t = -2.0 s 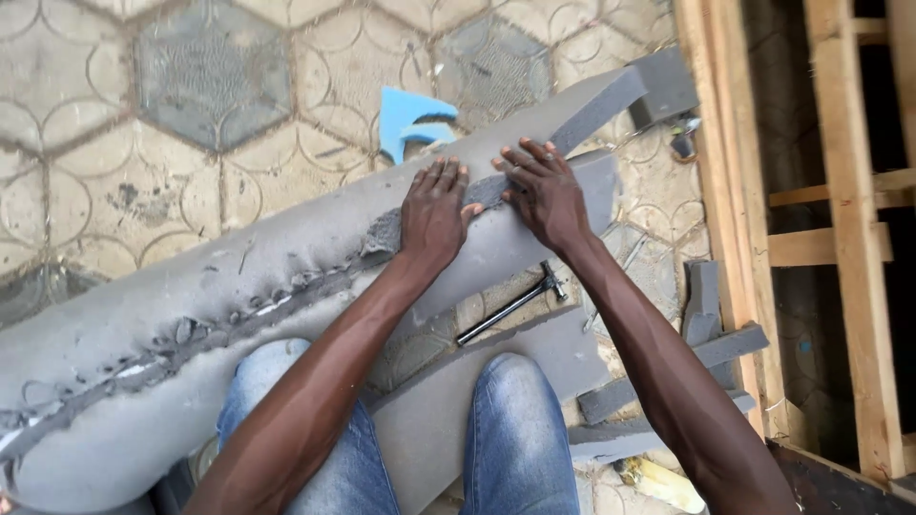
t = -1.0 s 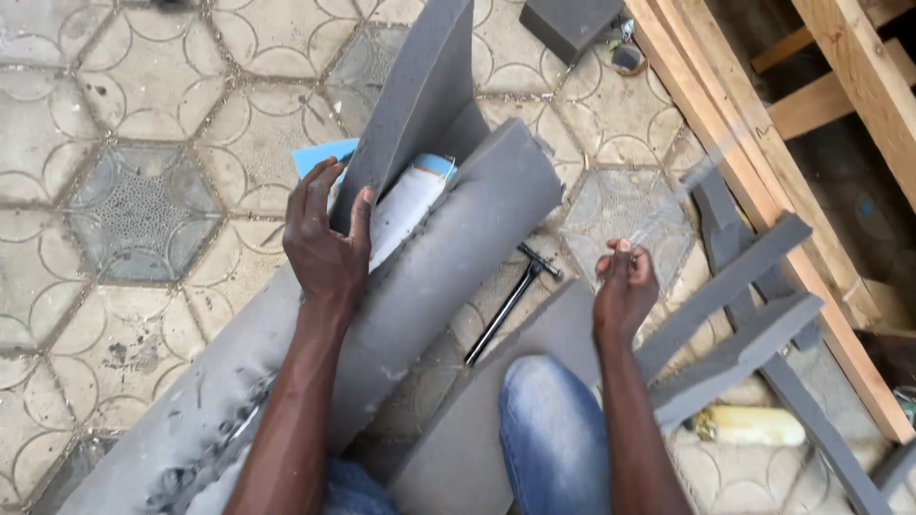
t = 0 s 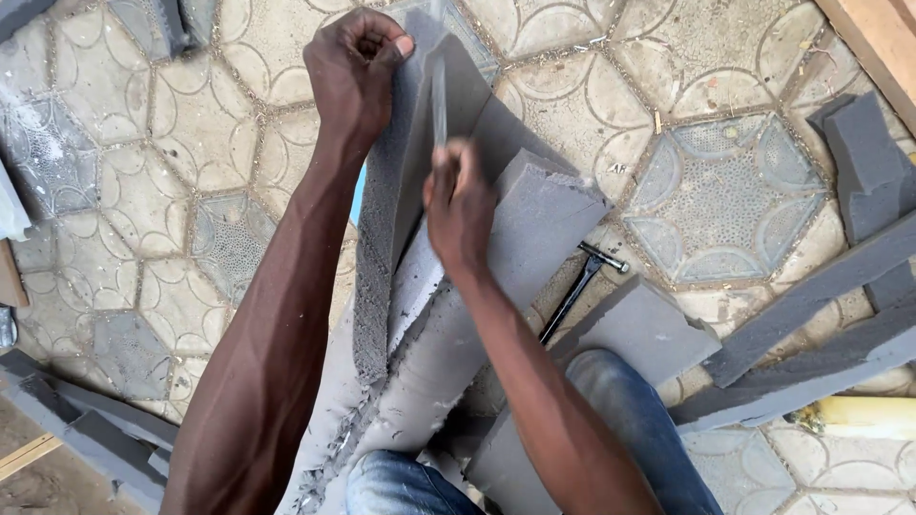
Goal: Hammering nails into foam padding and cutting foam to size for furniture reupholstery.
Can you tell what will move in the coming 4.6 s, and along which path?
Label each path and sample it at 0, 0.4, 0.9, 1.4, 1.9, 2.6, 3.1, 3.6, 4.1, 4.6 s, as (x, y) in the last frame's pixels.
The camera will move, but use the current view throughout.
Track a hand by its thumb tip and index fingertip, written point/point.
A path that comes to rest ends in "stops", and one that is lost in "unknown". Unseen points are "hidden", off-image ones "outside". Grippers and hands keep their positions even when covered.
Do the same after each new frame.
thin hacksaw blade: (439, 103) (430, 121) (417, 180) (421, 202) (399, 175) (390, 217) (350, 177) (345, 217) (336, 243) (397, 347)
large grey foam padding sheet: (408, 157) (402, 157) (407, 133) (394, 153) (402, 136) (390, 130) (389, 128) (379, 140) (361, 146) (338, 164)
long grey foam strip: hidden hidden hidden hidden hidden (371, 111) (388, 126) (380, 150) (367, 153) (360, 158)
left hand: (410, 42)/(405, 47) (409, 38)/(405, 43) (408, 26)/(401, 31) (391, 33)/(370, 53) (374, 135)/(368, 139) (354, 125)/(346, 136) (363, 222)/(341, 227) (350, 236)/(343, 240) (340, 240)/(336, 245) (334, 258)/(323, 259)
right hand: (442, 150)/(433, 156) (428, 165)/(424, 171) (424, 238)/(418, 243) (430, 265)/(427, 270) (413, 213)/(411, 225) (416, 261)/(414, 280) (407, 265)/(404, 284) (401, 297)/(400, 316) (394, 327)/(394, 347) (417, 374)/(417, 390)

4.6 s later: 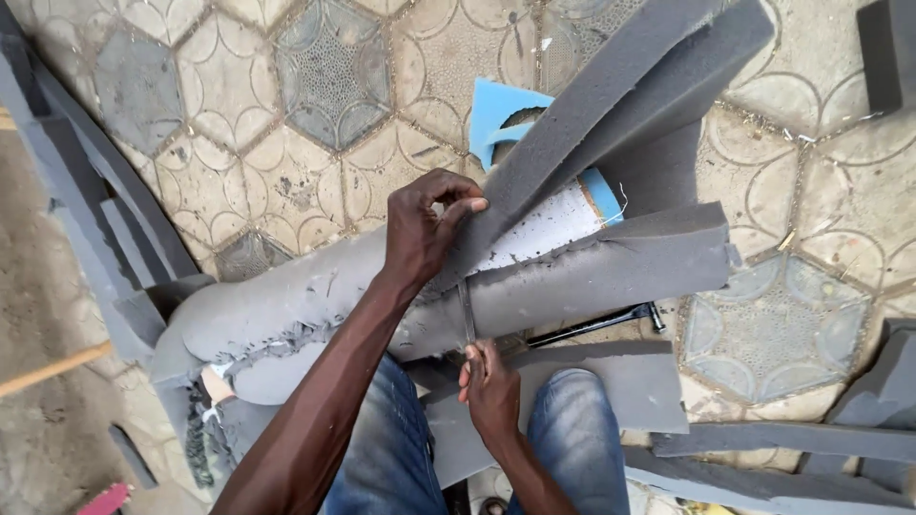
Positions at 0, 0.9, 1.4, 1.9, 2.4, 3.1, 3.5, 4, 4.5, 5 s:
thin hacksaw blade: (464, 298) (457, 276) (453, 292) (740, 400) (732, 382) (722, 358) stops
large grey foam padding sheet: (594, 143) (483, 180) (490, 239) (445, 283) (458, 183) (491, 166) (518, 146) (543, 121) (538, 131) (529, 124)
long grey foam strip: (580, 114) (568, 116) (539, 149) (658, 265) (607, 321) (607, 321) (607, 321) (607, 321) outside outside
left hand: (489, 206)/(477, 197) (422, 262)/(420, 252) (414, 271)/(410, 265) (527, 424)/(525, 415) (503, 216)/(479, 148) (484, 208)/(508, 190) (503, 233)/(509, 183) (560, 261)/(542, 196) (559, 255)/(543, 194) (575, 268)/(555, 193)
right hand: (475, 342)/(462, 351) (457, 361)/(456, 371) (441, 371)/(441, 371) (679, 472)/(669, 456) (487, 183)/(458, 121) (564, 206)/(543, 190) (562, 198)/(553, 192) (565, 193)/(544, 185) (592, 202)/(575, 177) (574, 189)/(560, 192)

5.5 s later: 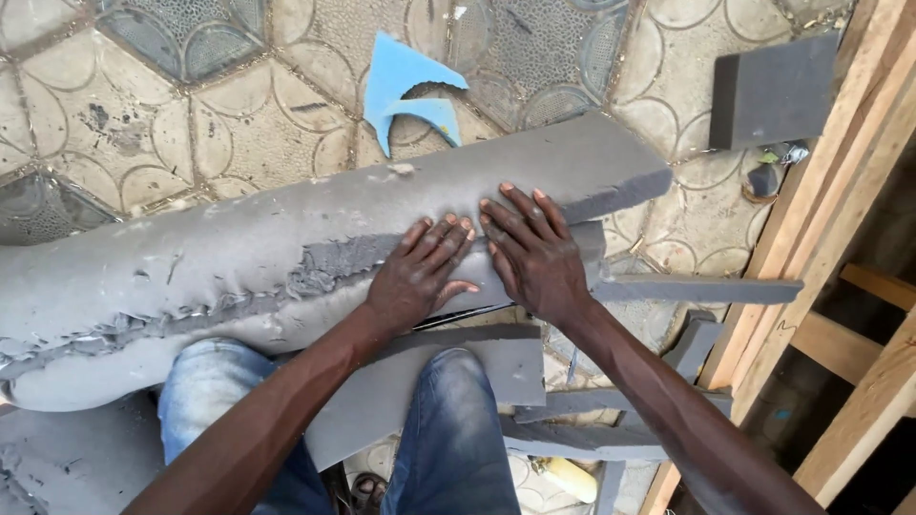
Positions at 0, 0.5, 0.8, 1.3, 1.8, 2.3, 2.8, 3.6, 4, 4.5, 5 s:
black-handled hammer: (472, 312) (477, 304) (509, 314) outside outside (506, 323) (506, 286) (560, 320) (585, 331) (548, 396) (497, 308)
large grey foam padding sheet: (494, 175) (499, 203) (491, 233) (493, 227) (490, 208) (477, 214) (476, 212) (486, 201) (490, 199) (495, 187) (484, 201)
left hand: (477, 282)/(472, 235) (485, 283)/(477, 232) (488, 291)/(476, 233) (463, 204)/(473, 201) (468, 206)/(481, 201) (463, 231)/(490, 212) (461, 223)/(503, 199) (450, 218)/(494, 198) (454, 216)/(494, 197) (455, 217)/(493, 201) (445, 244)/(489, 213)
right hand: (487, 237)/(478, 219) (463, 301)/(461, 322) (501, 319)/(490, 323) outside/(467, 514) outside (498, 391)/(526, 354) (499, 364)/(513, 337) (515, 400)/(536, 395) (537, 401)/(559, 401) (543, 484)/(532, 438) (496, 386)/(518, 345)

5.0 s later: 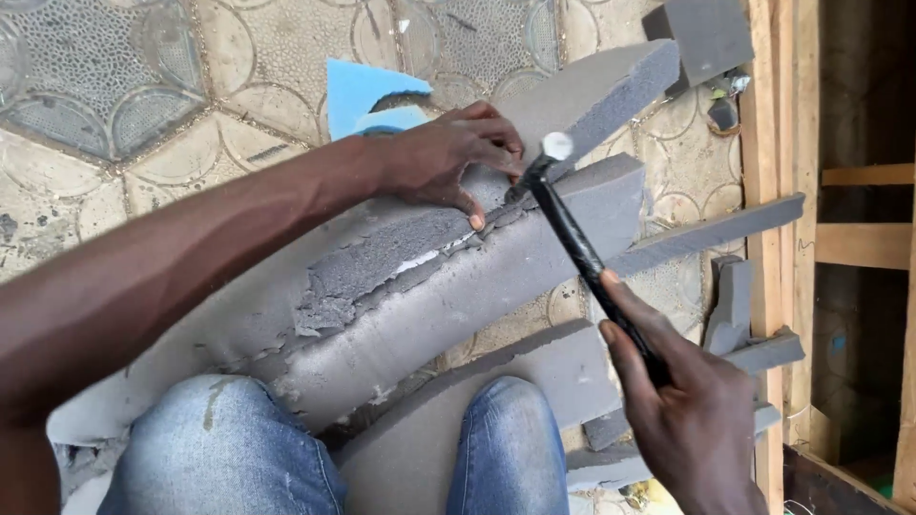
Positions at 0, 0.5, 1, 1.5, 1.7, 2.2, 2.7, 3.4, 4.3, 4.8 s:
black-handled hammer: (580, 250) (532, 241) (593, 211) (732, 206) (587, 245) (770, 389) (815, 399) (616, 239) (711, 341) (678, 320)
large grey foam padding sheet: (537, 129) (536, 126) (536, 124) (539, 132) (555, 119) (536, 126) (536, 138) (535, 147) (531, 152) (535, 143)
left hand: (481, 232)/(515, 185) (476, 240)/(505, 184) (478, 241)/(513, 185) (466, 247)/(510, 189) (476, 247)/(518, 178) (496, 171)/(517, 176) (483, 245)/(510, 201) (469, 263)/(508, 216) (479, 257)/(521, 208) (482, 253)/(519, 200)
right hand: (613, 340)/(619, 283) (586, 320)/(579, 274) (628, 324)/(637, 277) (668, 351)/(695, 311) (603, 342)/(616, 288) outside/(754, 490) (783, 484)/(755, 439) (654, 344)/(638, 327) (762, 431)/(732, 384) unknown

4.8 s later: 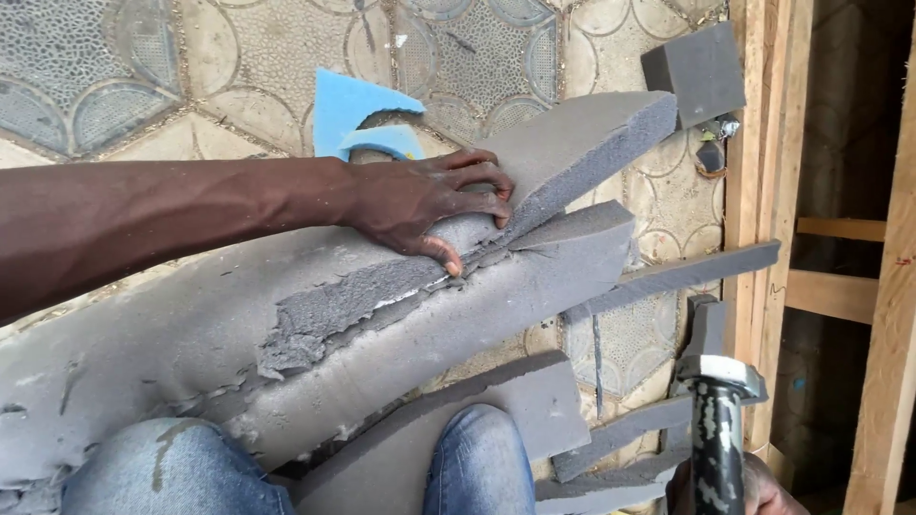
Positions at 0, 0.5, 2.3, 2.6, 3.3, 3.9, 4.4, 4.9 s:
black-handled hammer: (655, 360) (620, 336) (712, 402) (744, 425) (583, 251) (623, 255) (540, 274) (548, 284)
large grey foam padding sheet: (530, 164) (539, 162) (528, 150) (529, 121) (538, 145) (534, 164) (532, 166) (522, 164)
left hand: (461, 279)/(505, 222) (447, 305)/(502, 226) (469, 309)/(515, 190) (483, 242)/(526, 156) (522, 209)/(517, 174) (517, 229)/(564, 112) (505, 221)/(562, 107) (494, 210)/(549, 103)

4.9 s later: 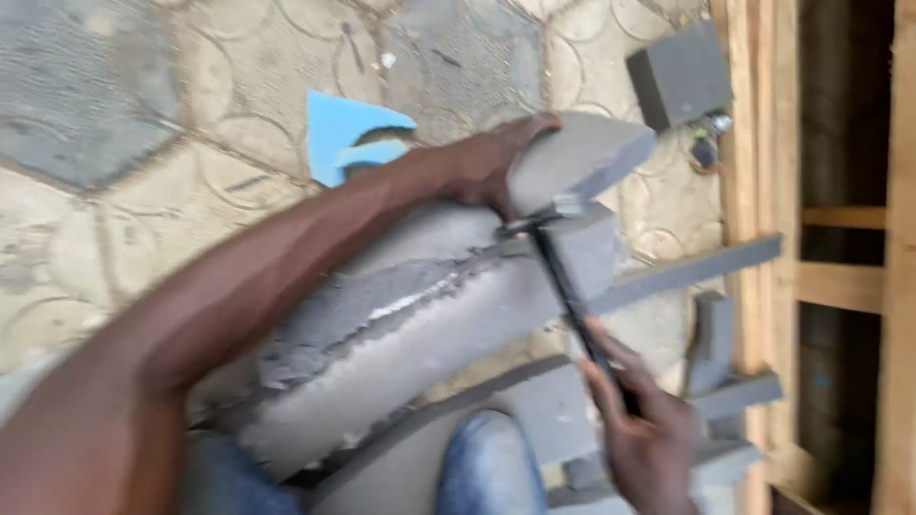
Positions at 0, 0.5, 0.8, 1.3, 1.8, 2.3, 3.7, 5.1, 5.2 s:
black-handled hammer: (568, 293) (676, 317) (634, 272) (721, 272) (583, 286) (669, 315) (581, 269) (714, 296) (564, 273)
large grey foam padding sheet: (537, 172) (546, 160) (545, 161) (546, 158) (534, 156) (552, 155) (549, 152) (545, 149) (542, 141)
left hand: (511, 219)/(561, 108) (532, 221)/(517, 108) (533, 222)/(511, 118) (531, 213)/(489, 154) (533, 213)/(507, 181) (538, 210)/(536, 97) (531, 202)/(526, 111) (528, 206)/(524, 103) (526, 201)/(525, 101)
right hand: (597, 368)/(605, 322) (689, 441)/(692, 369) (642, 378)/(658, 343) (676, 384)/(693, 355) (604, 362)/(616, 310) (678, 426)/(693, 351) (590, 355)/(612, 315) (625, 383)/(659, 354) (572, 361)/(581, 315)

